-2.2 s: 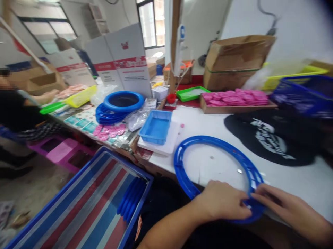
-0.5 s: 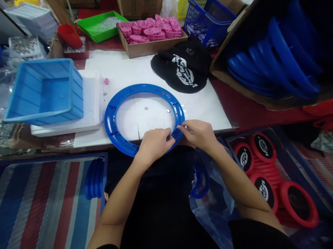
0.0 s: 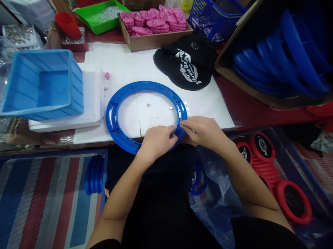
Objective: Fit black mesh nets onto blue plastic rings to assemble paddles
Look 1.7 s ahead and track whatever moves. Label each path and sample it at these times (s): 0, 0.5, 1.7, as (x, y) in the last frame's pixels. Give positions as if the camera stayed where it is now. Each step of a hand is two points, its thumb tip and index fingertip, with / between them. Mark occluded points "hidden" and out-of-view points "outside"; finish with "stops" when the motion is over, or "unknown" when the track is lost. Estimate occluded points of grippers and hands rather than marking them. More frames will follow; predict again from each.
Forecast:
left hand: (172, 134)/(170, 136) (174, 134)/(171, 136) (172, 137)/(176, 130)
right hand: (182, 126)/(180, 128) (188, 131)/(181, 130) (179, 123)/(186, 123)

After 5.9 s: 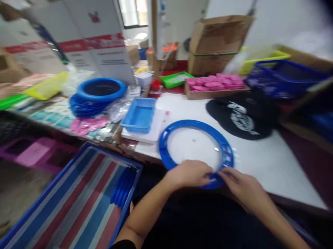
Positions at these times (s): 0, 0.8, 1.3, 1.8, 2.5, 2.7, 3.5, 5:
blue plastic ring: (196, 152) (194, 147) stops
left hand: (210, 179)/(209, 178) (213, 171)/(211, 175) (213, 171)/(212, 175) (214, 171)/(211, 175) (221, 166)/(218, 169) (222, 166)/(221, 168) (221, 166)/(220, 169) (221, 167)/(218, 170)

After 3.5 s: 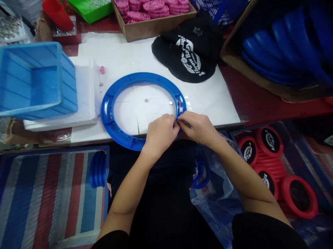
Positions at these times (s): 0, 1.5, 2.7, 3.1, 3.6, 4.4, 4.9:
blue plastic ring: (144, 111) (143, 113) (142, 115) (142, 117) (141, 119) stops
left hand: (173, 122)/(173, 126) (172, 124)/(171, 127) (171, 132)/(171, 134) (172, 132)/(169, 136) (170, 132)/(168, 136) stops
right hand: (180, 122)/(177, 125) (180, 119)/(181, 124) (176, 124)/(175, 128) (180, 129)/(175, 133) (176, 127)/(173, 130) (177, 126)/(175, 130) (177, 127)/(178, 131)

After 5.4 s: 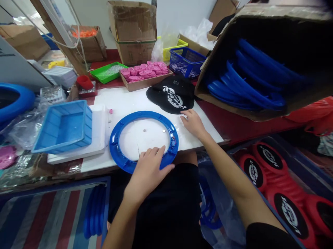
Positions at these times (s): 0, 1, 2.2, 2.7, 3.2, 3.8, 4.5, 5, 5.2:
blue plastic ring: (144, 141) (162, 138) (157, 140) stops
black mesh net with white logo: (171, 98) hidden (188, 132) (158, 129) (161, 124) (146, 124) (156, 136) stops
left hand: (168, 163)/(164, 148) (146, 163)/(155, 157) (176, 151)/(166, 126) (141, 116)/(143, 112) (163, 121)/(161, 115) (129, 112)/(139, 115) (148, 137)/(150, 134) (142, 120)/(142, 124) (144, 127)/(142, 129)

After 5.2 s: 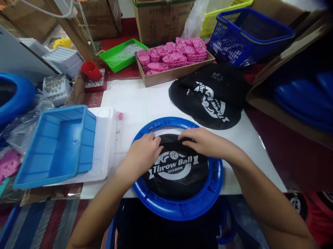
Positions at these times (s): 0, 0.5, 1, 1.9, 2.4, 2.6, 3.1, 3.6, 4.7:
black mesh net with white logo: (174, 165) (174, 164) (172, 160) (173, 160) (172, 161) (171, 160) (173, 154) (175, 158) (172, 157)
left hand: (161, 146)/(158, 147) (168, 144)/(167, 137) (155, 135)/(157, 135) (166, 143)/(166, 141) (159, 136)/(161, 136) (160, 133)/(160, 134) (156, 131)/(161, 130) (170, 172)/(177, 155) (166, 126)/(168, 126)
right hand: (182, 142)/(177, 145) (193, 153)/(190, 156) (182, 135)/(175, 134) (185, 135)/(177, 133) (181, 133)/(178, 137) (179, 132)/(174, 135) (183, 123)/(172, 127) (181, 125)/(172, 128) (182, 126)/(171, 129)

